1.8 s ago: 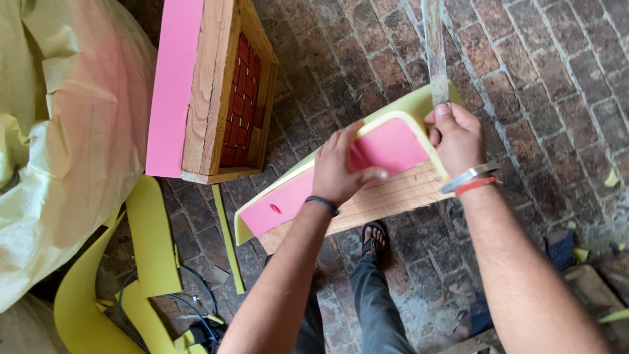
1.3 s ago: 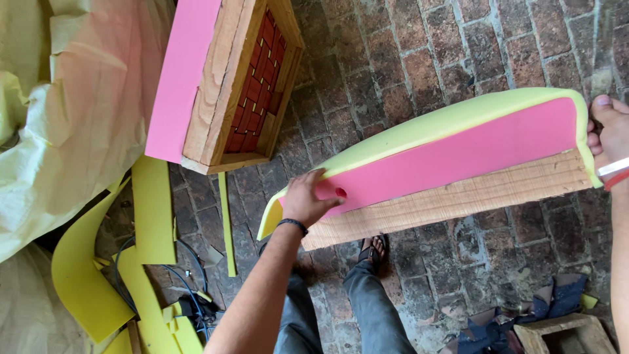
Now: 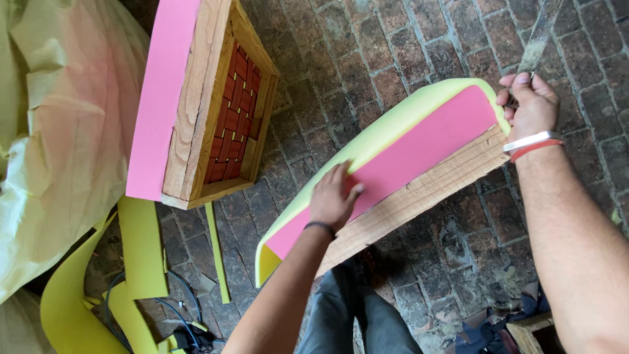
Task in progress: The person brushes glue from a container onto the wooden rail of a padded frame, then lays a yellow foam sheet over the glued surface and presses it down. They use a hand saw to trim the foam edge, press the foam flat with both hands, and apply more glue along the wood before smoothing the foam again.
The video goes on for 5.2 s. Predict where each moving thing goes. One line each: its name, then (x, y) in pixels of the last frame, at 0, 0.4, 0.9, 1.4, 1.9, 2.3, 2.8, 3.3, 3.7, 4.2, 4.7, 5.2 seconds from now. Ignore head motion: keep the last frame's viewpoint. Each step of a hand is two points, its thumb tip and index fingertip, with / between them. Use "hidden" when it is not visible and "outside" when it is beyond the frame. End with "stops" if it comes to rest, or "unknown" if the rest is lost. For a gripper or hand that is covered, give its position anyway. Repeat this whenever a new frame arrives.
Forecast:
wooden frame with pink padding: (398, 182) (416, 150) (431, 134) (403, 91) (313, 212) (291, 220) (269, 211) stops
large yellow foam sheet: (369, 143) (379, 119) (386, 108) (346, 85) (239, 214) (230, 197) (223, 167) (229, 169) (242, 170) (223, 158) (219, 176) (219, 176)
long metal saw blade: (540, 37) (544, 112) (403, 174) (407, 107) (349, 127) (364, 137) (257, 138) (181, 196) (196, 194) (176, 177) (244, 163) (218, 197)
left hand: (362, 193)/(344, 161) (343, 198)/(327, 169) (353, 189)/(338, 163) (295, 253)/(264, 237) (183, 294)/(180, 272) (214, 244)/(213, 236) (213, 214)/(192, 201) (235, 233)/(215, 218) (242, 237)/(227, 225) (230, 235)/(206, 226) (224, 257)/(201, 250) (240, 286)/(221, 276)
right hand: (519, 67)/(505, 77) (475, 146)/(493, 139) (376, 212)/(381, 212) (368, 152)/(374, 162) (365, 160)/(358, 172) (369, 138)/(364, 148) (320, 166)/(315, 159) (270, 169)/(248, 159) (271, 171)/(263, 162) (259, 163)/(252, 154) (302, 192)/(306, 191) (306, 217)/(309, 202)

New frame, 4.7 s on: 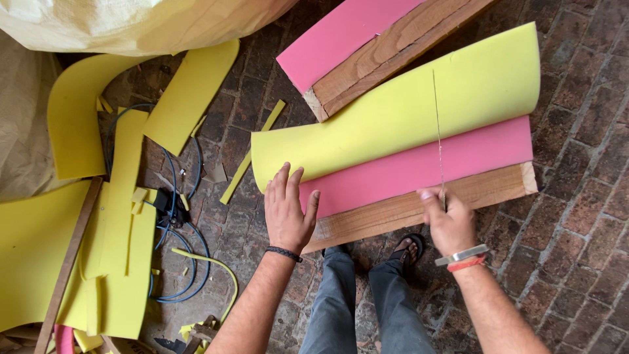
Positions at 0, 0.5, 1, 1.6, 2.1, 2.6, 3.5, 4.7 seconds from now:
long metal saw blade: (438, 138) (451, 169) (618, 212) outside outside outside outside hidden
crusty glue can: hidden hidden hidden outside outside outside outside (346, 345)
wooden glue brush stick: hidden hidden hidden outside outside outside outside (479, 331)
left hand: (316, 191)/(298, 167) (338, 238)/(324, 214) (249, 305)/(244, 287) outside outside outside outside (326, 327)/(343, 347)
right hand: (425, 193)/(423, 193) (437, 227)/(446, 215) (490, 213)/(502, 183) (391, 344)/(367, 313) outside outside outside (568, 324)/(557, 310)

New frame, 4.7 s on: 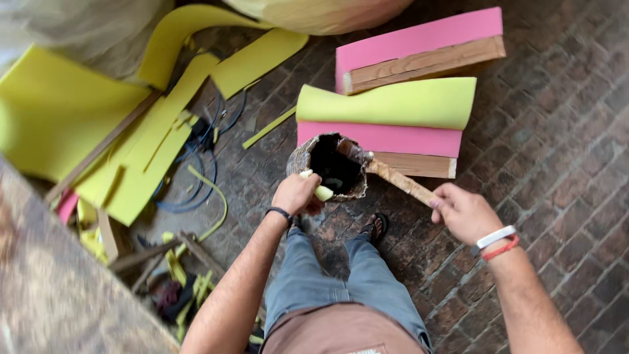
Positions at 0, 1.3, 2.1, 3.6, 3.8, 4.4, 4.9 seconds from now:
crusty glue can: (329, 167) (330, 146) (324, 151) (291, 166) (291, 164) (263, 152) (285, 150)
wooden glue brush stick: (391, 175) (417, 173) (454, 172) (362, 150) (407, 167) (343, 173) (333, 194)
left hand: (315, 178)/(318, 199) (310, 155)/(308, 174) (304, 161)/(304, 176) (275, 176)/(277, 199) (273, 175)/(276, 195) (248, 165)/(256, 185) (266, 161)/(272, 182)
right hand: (433, 200)/(433, 201) (403, 208)/(408, 204) (454, 206)/(461, 204) (389, 175)/(388, 173) (421, 199)/(423, 200) (367, 193)/(364, 191) (355, 215)/(356, 210)

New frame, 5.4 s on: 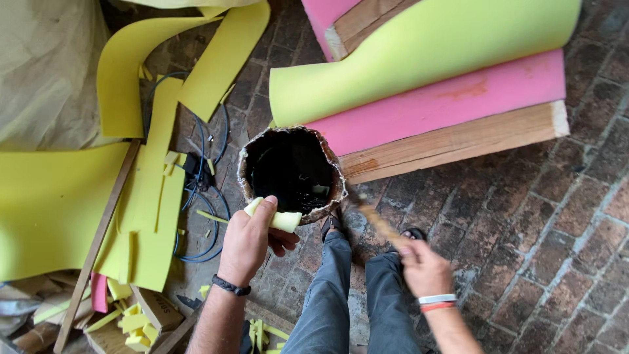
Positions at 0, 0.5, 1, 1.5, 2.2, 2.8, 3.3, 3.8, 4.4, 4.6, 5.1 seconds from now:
crusty glue can: (292, 175) (318, 171) (346, 175) (355, 175) (339, 182) (375, 159) (394, 145) (392, 146) (386, 149) stops
wooden glue brush stick: (378, 222) (443, 211) (426, 187) (465, 211) (510, 198) (526, 192) (576, 158) (576, 176) (554, 135) (551, 157) (545, 163)
left hand: (269, 198)/(286, 223) (298, 188)/(307, 220) (341, 193)/(324, 221) (333, 190)/(336, 225) (319, 202)/(330, 228) (353, 176)/(359, 202) (373, 157)/(372, 188) (370, 159)/(370, 191) (362, 165)/(361, 193) (363, 163)/(362, 195) (363, 166)/(361, 199)
right hand: (413, 249)/(414, 243) (465, 252)/(465, 245) (481, 203)/(490, 200) (507, 258)/(501, 247) (514, 254)/(519, 256) (555, 250)/(562, 250) (578, 220)/(591, 220) (578, 233)/(591, 232) (556, 185)/(576, 179) (551, 210)/(568, 206) (560, 222)/(572, 220)

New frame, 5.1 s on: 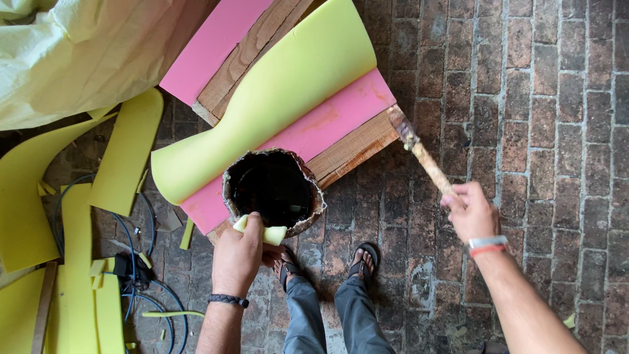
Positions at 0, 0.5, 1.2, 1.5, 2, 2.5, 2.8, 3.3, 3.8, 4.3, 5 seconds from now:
crusty glue can: (273, 194) (269, 198) (271, 199) (288, 195) (277, 200) (209, 210) (183, 238) (147, 258) (141, 257) (194, 246) (232, 222)
wooden glue brush stick: (421, 153) (437, 152) (417, 120) (406, 175) (359, 188) (346, 181) (340, 181) (260, 213) (288, 237) (354, 192) (381, 177)
left hand: (256, 213)/(269, 244) (250, 219)/(262, 246) (255, 220)/(266, 249) (270, 218)/(279, 252) (264, 219)/(271, 255) (193, 238)/(220, 260) (165, 267)/(195, 278) (131, 293)/(160, 299) (124, 292)/(155, 301) (172, 277)/(201, 296) (211, 248)/(234, 270)
right hand: (451, 197)/(459, 192) (450, 196)/(461, 194) (425, 165)/(428, 163) (457, 207)/(460, 194) (417, 200)/(419, 193) (388, 216)/(385, 205) (368, 220)/(368, 212) (305, 232)/(302, 223) (335, 245)/(336, 238) (375, 232)/(377, 232) (416, 220)/(418, 213)

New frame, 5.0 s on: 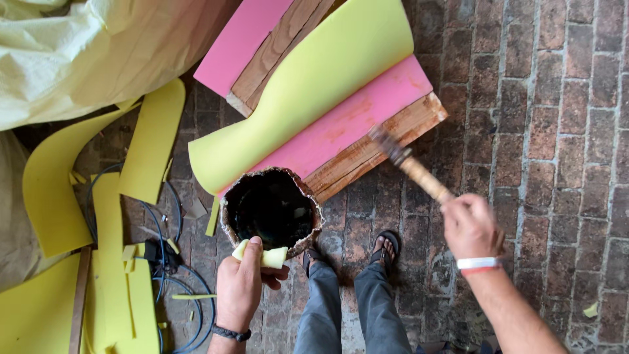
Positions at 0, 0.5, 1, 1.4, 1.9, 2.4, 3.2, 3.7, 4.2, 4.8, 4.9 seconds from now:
crusty glue can: (271, 212) (290, 205) (290, 206) (287, 206) (283, 212) (280, 216) (261, 225) (217, 248) (200, 252) (200, 253) (197, 256)
wooden glue brush stick: (413, 167) (422, 144) (396, 155) (455, 158) (431, 177) (475, 155) (393, 134) (296, 214) (302, 262) (311, 255) (309, 251)
left hand: (253, 238)/(274, 259) (271, 230)/(289, 253) (272, 228)/(291, 253) (270, 225)/(288, 251) (266, 233)/(286, 255) (264, 238)/(283, 259) (245, 248)/(265, 265) (203, 277)/(228, 288) (186, 283)/(214, 293) (186, 283)/(215, 290) (183, 288)/(210, 294)
right hand: (448, 211)/(451, 204) (452, 183)/(453, 174) (449, 186)/(451, 188) (466, 205)/(469, 211) (458, 222)/(451, 217) (475, 205)/(470, 200) (411, 183)/(408, 176) (338, 244)/(331, 235) (344, 290)/(337, 277) (354, 284)/(348, 271) (348, 280)/(341, 268)

